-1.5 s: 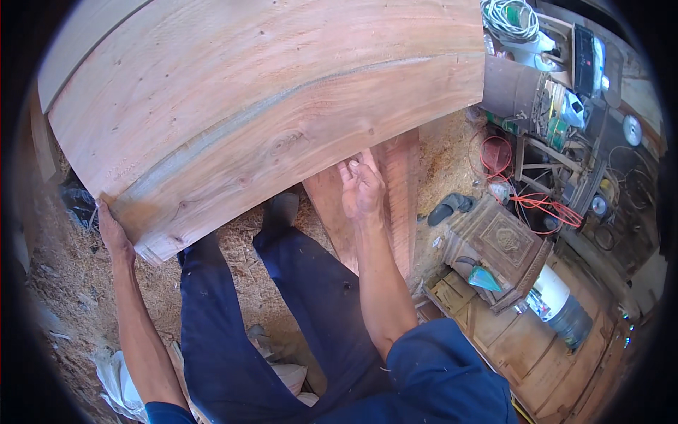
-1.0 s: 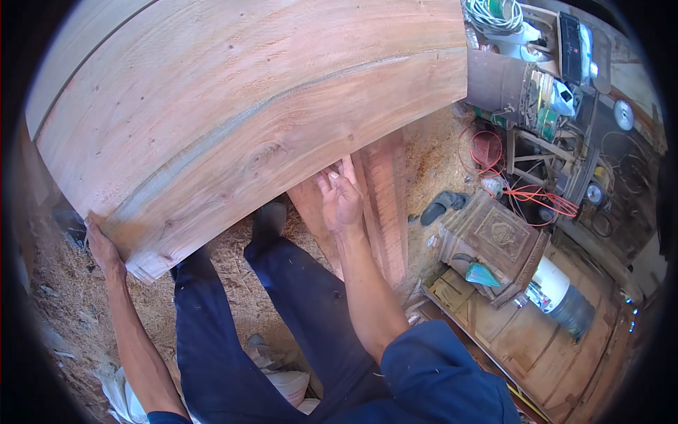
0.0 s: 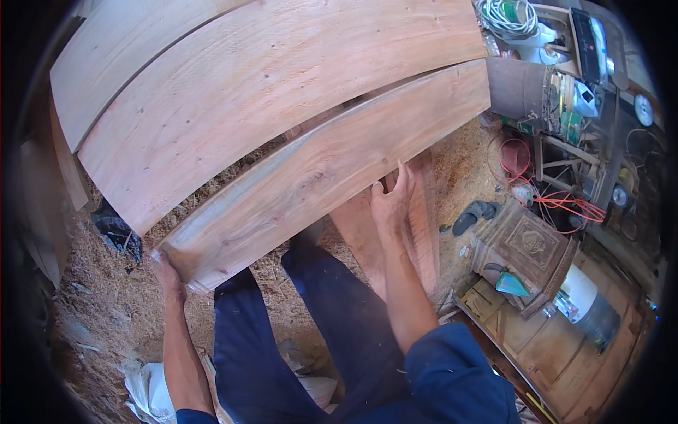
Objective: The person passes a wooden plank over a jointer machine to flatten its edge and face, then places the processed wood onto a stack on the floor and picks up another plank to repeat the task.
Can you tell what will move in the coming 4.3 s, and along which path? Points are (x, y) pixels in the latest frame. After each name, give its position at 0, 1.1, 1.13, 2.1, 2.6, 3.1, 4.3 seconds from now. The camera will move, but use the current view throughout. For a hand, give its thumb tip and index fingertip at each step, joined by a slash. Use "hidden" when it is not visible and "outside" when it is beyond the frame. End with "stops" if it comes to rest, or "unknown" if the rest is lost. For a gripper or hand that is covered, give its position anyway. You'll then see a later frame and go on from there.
narrow wooden plank with a grey streak: (318, 173) (204, 401) (190, 407) hidden hidden hidden hidden
left hand: (154, 249)/(167, 246) outside/(229, 406) outside/(217, 411) unknown
right hand: (377, 180)/(401, 159) (369, 395)/(338, 366) (354, 412)/(320, 384) unknown

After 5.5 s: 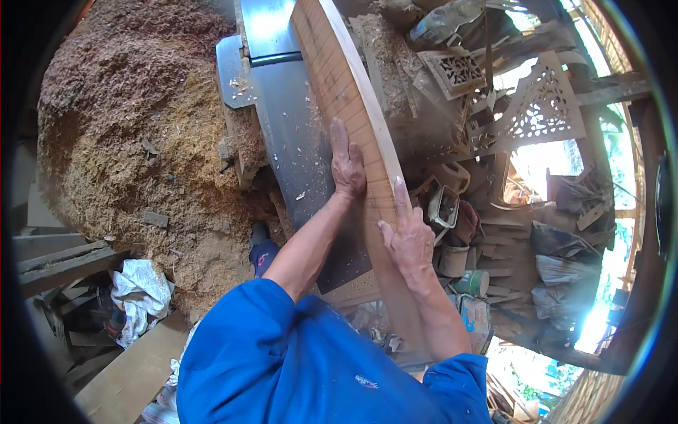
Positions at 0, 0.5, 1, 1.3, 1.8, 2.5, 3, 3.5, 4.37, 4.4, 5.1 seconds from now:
narrow wooden plank with a grey streak: (360, 138) (352, 115) (343, 95) (336, 82) (330, 66) (316, 39) (322, 37) (318, 36) (314, 25) (314, 24) (305, 7)
left hand: (355, 143)/(340, 121) (346, 128)/(330, 109) (347, 128)/(331, 109) (349, 130)/(332, 111) (352, 135)/(336, 114) (385, 165)/(351, 135) (398, 182)/(357, 144) (397, 176)/(357, 139) unknown
right hand: (384, 227)/(403, 179) (376, 195)/(394, 144) (368, 149)/(380, 98) (356, 125)/(371, 75) (341, 85)/(356, 40) (330, 48)/(343, 9) (370, 145)/(396, 101) (365, 139)/(391, 96) (357, 111)/(382, 72) (356, 110)/(381, 71) (348, 86)/(374, 50)

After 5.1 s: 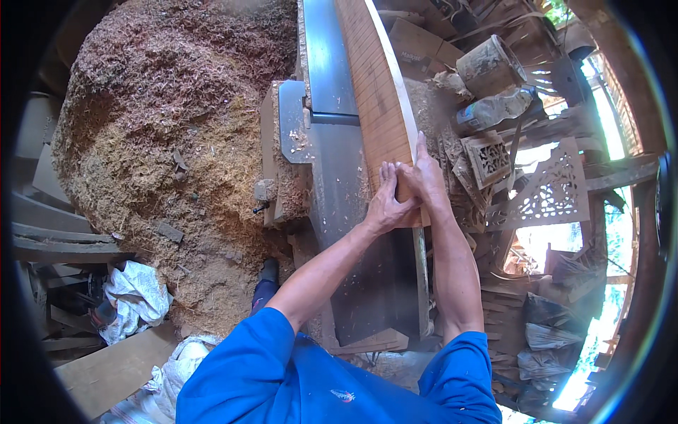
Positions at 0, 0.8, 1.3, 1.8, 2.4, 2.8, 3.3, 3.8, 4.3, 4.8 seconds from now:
narrow wooden plank with a grey streak: (374, 74) (368, 59) (366, 52) (364, 47) (365, 49) (359, 43) (366, 42) (364, 37) (363, 30) (362, 31)
right hand: (399, 165)/(427, 134) (395, 141)/(421, 113) (392, 130)/(418, 103) (389, 120)/(415, 94) (386, 106)/(410, 83) (380, 97)/(399, 77) (380, 92)/(403, 69) (382, 89)/(404, 68) (378, 83)/(401, 61) (376, 78)/(398, 59)

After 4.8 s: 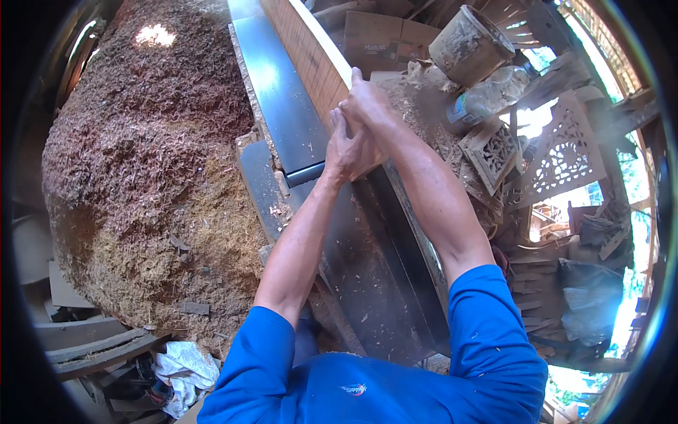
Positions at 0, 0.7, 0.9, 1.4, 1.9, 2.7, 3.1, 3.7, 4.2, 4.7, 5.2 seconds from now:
narrow wooden plank with a grey streak: (309, 55) (307, 50) (308, 50) (305, 44) (304, 42) (303, 40) (311, 41) (309, 57) (320, 106) (439, 412) outside
left hand: (370, 123)/(334, 108) (362, 114)/(333, 104) (362, 112)/(332, 101) (357, 108)/(329, 98) (355, 105)/(327, 93) (353, 101)/(333, 91) (360, 99)/(339, 90) (214, 299)/(273, 244) (292, 257)/(334, 248) (428, 229)/(432, 246) (439, 412)/(425, 409)
right hand: (343, 106)/(362, 72) (340, 99)/(355, 69) (340, 96)/(355, 67) (339, 90)/(350, 63) (339, 87)/(350, 59) (333, 88)/(350, 61) (346, 73)/(355, 63) (346, 96)/(361, 70) (412, 233)/(441, 199) outside/(452, 414) outside

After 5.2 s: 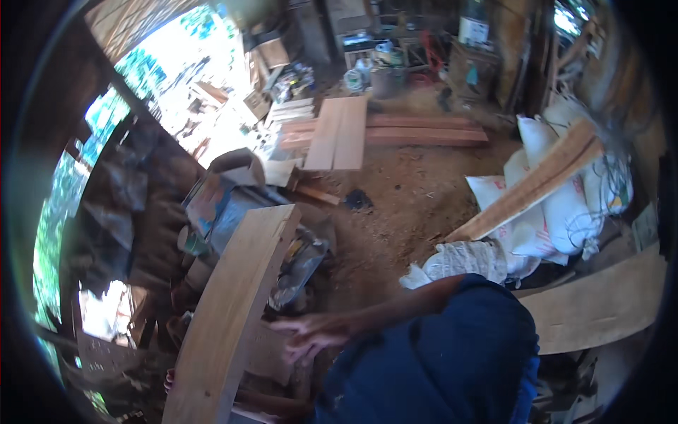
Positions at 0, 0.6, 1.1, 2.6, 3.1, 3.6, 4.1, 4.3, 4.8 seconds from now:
narrow wooden plank with a grey streak: (217, 334) (255, 222) (299, 163) (393, 127) (384, 144) stops
left hand: (233, 358)/(249, 352) (266, 258)/(279, 268) (324, 164)/(331, 178) (368, 195)/(382, 203) (364, 193)/(372, 199) (363, 188)/(370, 198) (360, 184)/(364, 191) stops
right hand: (286, 344)/(275, 330) (308, 195)/(284, 213) (341, 121)/(331, 123) (393, 107)/(390, 112) (382, 127)/(383, 131) (385, 130)/(388, 132) (379, 129)/(382, 131) stops

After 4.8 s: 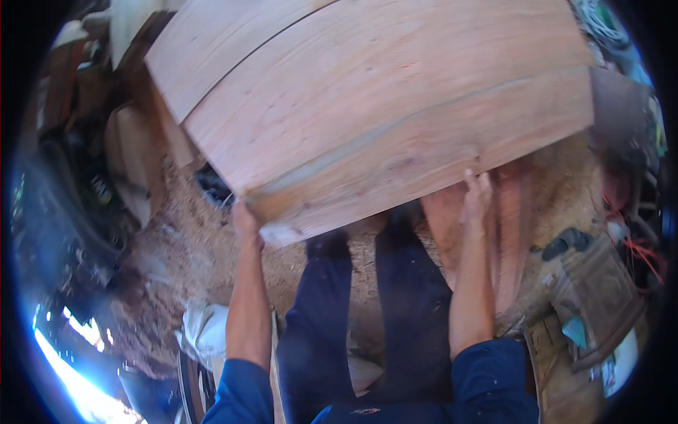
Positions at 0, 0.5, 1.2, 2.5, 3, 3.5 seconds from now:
narrow wooden plank with a grey streak: (418, 154) (437, 147) (423, 148) (469, 255) stops
left hand: (235, 200)/(244, 196) (244, 204)/(242, 198) (245, 205)/(237, 197) (256, 344)/(248, 307) (404, 366)/(395, 356) (456, 363)/(459, 351)
right hand: (467, 167)/(473, 153) (468, 169)/(472, 155) (467, 162)/(469, 150) (342, 386)/(350, 379) (342, 380)/(348, 372) (393, 390)/(397, 382)

